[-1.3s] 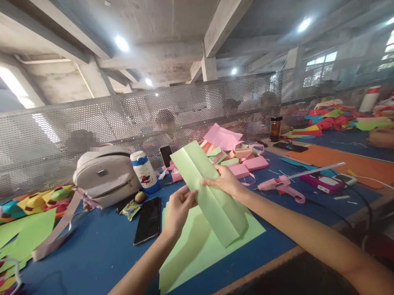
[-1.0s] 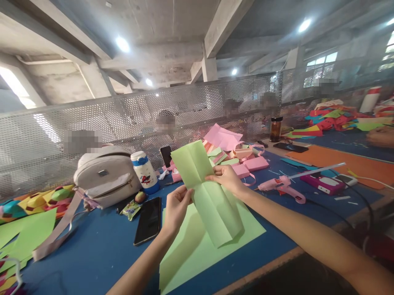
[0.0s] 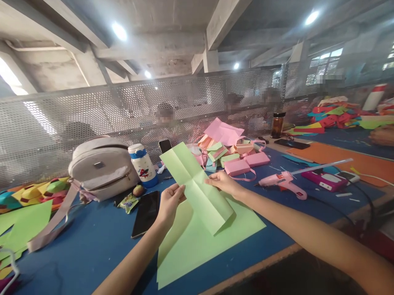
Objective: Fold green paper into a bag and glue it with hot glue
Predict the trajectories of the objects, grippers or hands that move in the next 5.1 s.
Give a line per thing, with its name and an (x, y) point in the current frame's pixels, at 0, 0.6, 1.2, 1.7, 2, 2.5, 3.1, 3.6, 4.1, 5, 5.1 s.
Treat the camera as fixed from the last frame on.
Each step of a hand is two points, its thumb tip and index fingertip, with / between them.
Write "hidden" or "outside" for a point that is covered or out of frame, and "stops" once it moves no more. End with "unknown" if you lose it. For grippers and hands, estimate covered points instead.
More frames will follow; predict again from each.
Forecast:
creased light green paper sheet: (197, 188) (196, 185) (196, 185) (199, 179) (196, 173) (191, 171) (191, 170) (180, 164) (194, 172) (210, 182) (210, 182)
left hand: (189, 184)/(190, 187) (189, 184)/(189, 189) (188, 183)/(189, 189) (206, 198)/(199, 205) (211, 203)/(201, 209) (203, 195)/(196, 205) (202, 194)/(197, 203) (193, 188)/(190, 197) (201, 194)/(198, 203) (210, 206)/(197, 217) (210, 206)/(197, 217)
right hand: (202, 183)/(208, 186) (200, 197)/(204, 189) (200, 200)/(206, 189) (200, 193)/(206, 186) (200, 192)/(204, 184) (202, 201)/(203, 191) (202, 203)/(203, 190) (202, 183)/(207, 184) (202, 193)/(204, 185) (207, 178)/(208, 175) (208, 176)/(208, 174)

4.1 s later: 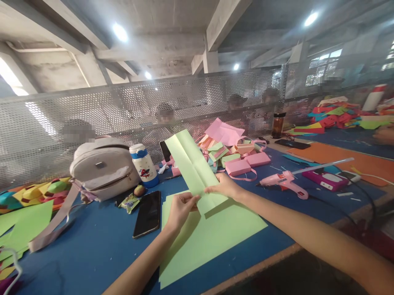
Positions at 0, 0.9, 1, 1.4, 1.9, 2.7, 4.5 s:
creased light green paper sheet: (196, 171) (211, 181) (212, 181) (215, 187) (210, 208) (212, 229) (202, 178)
left hand: (203, 194)/(199, 203) (212, 206)/(199, 216) (212, 206)/(199, 216) (210, 211)/(198, 219) (205, 230)/(184, 240) (203, 243)/(180, 248) (198, 207)/(198, 204)
right hand: (203, 193)/(205, 185) (209, 177)/(209, 174) (209, 176)/(209, 174) (218, 158)/(219, 161) unknown

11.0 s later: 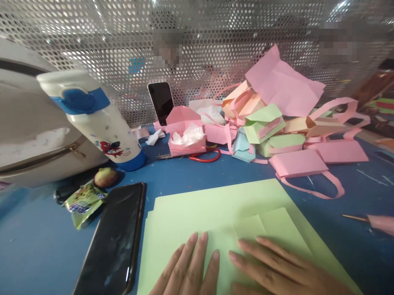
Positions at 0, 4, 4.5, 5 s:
creased light green paper sheet: (246, 262) (240, 285) outside outside
right hand: outside/(231, 286) outside/(233, 256) outside/(237, 263) outside/(237, 264)

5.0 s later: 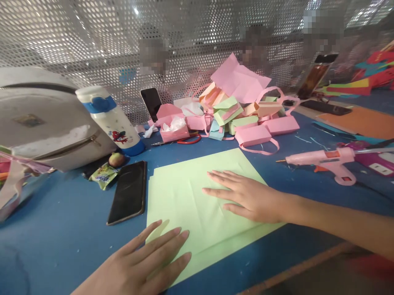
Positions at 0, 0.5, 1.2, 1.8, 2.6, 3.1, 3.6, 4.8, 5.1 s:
creased light green paper sheet: (205, 213) (208, 214) (210, 211) (211, 203) (208, 199) (210, 201) (211, 213) (209, 210) (208, 204)
left hand: (160, 270)/(193, 259) (190, 261)/(222, 246) (213, 242)/(252, 229) (227, 230)/(271, 222) unknown
right hand: (222, 208)/(203, 190) (222, 208)/(204, 191) (223, 209)/(205, 191) (225, 200)/(207, 191) (224, 196)/(207, 191) (224, 200)/(206, 192) (223, 200)/(205, 192) (225, 198)/(207, 181) (226, 192)/(208, 177)

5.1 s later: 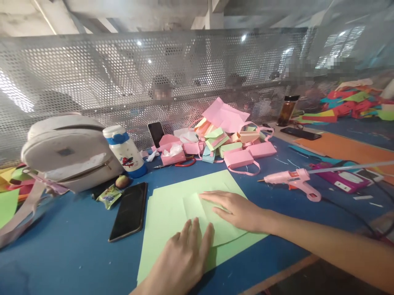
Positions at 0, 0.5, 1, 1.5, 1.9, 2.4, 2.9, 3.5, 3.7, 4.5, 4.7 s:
creased light green paper sheet: (198, 220) (201, 197) (203, 199) (207, 202) (209, 202) (209, 202) (207, 234) (207, 234) (212, 233) (211, 229) (209, 228)
left hand: (195, 246)/(212, 227) (181, 220)/(199, 204) (181, 183)/(182, 160) (211, 174)/(211, 175) (211, 174)/(213, 174) (210, 175)/(210, 173) (198, 189)/(206, 185) (191, 201)/(205, 196) (190, 205)/(202, 196) (194, 209)/(213, 199) (185, 216)/(205, 202)
right hand: (212, 208)/(198, 195) (220, 179)/(212, 171) (218, 184)/(219, 183) (226, 177)/(225, 171) (228, 178)/(229, 170) (228, 178)/(229, 170) (216, 182)/(215, 176) (207, 186)/(208, 184) (210, 183)/(209, 183) stops

